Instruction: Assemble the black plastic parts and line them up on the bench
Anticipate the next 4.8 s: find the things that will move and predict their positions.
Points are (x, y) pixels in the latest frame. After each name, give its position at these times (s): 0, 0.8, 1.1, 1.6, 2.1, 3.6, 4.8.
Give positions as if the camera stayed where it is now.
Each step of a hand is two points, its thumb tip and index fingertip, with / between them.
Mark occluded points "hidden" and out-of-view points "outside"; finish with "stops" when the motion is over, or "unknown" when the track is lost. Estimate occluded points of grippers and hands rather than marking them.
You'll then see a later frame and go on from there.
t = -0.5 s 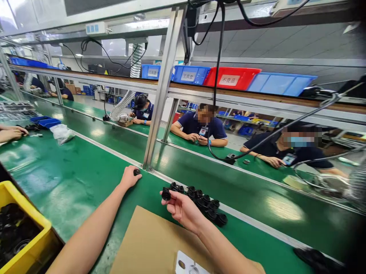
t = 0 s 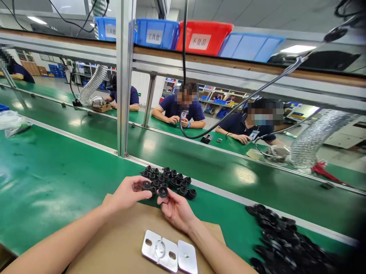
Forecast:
black plastic round cap: (147, 186) (152, 197) (151, 198) (150, 198) (149, 196) (152, 196) (155, 207)
black plastic stemmed housing: (163, 191) (163, 196) (160, 199) (160, 198) (158, 197) (160, 197) (162, 209)
left hand: (151, 193)/(151, 185) (157, 208)/(155, 195) (156, 207)/(157, 195) (155, 206)/(157, 193) (154, 203)/(157, 192) (158, 206)/(158, 192) (162, 217)/(165, 208)
right hand: (166, 188)/(161, 195) (164, 199)/(161, 192) (161, 202)/(159, 194) (159, 203)/(157, 193) (158, 202)/(156, 194) (159, 200)/(156, 195) (164, 198)/(167, 214)

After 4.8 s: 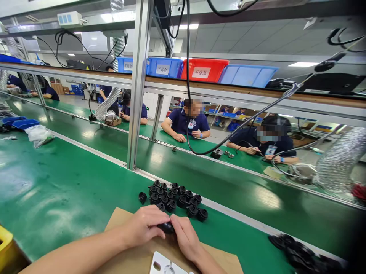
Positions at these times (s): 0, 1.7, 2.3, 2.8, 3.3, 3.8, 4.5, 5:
black plastic round cap: (162, 226) hidden (168, 221) (165, 216) (176, 232) (172, 243) (171, 244) (162, 250)
black plastic stemmed housing: (170, 228) hidden (174, 215) (173, 213) (182, 225) (176, 236) (174, 239) (163, 244)
slotted metal fixture plate: (168, 269) (168, 269) (168, 269) (168, 269) (171, 259) (170, 255) (170, 256) (161, 253)
square metal block: outside outside outside outside outside outside outside (191, 268)
left hand: (170, 237)/(173, 228) (197, 261)/(200, 240) (150, 223)/(152, 215) (170, 223)/(166, 212) (159, 266)/(168, 221) (161, 256)/(166, 216) (162, 257)/(167, 220) (149, 263)/(164, 225)
right hand: (172, 216)/(176, 235) (166, 225)/(168, 221) (174, 218)/(169, 208) (173, 222)/(169, 206) (181, 232)/(177, 221) (175, 247)/(169, 237) (171, 250)/(165, 238) outside/(190, 265)

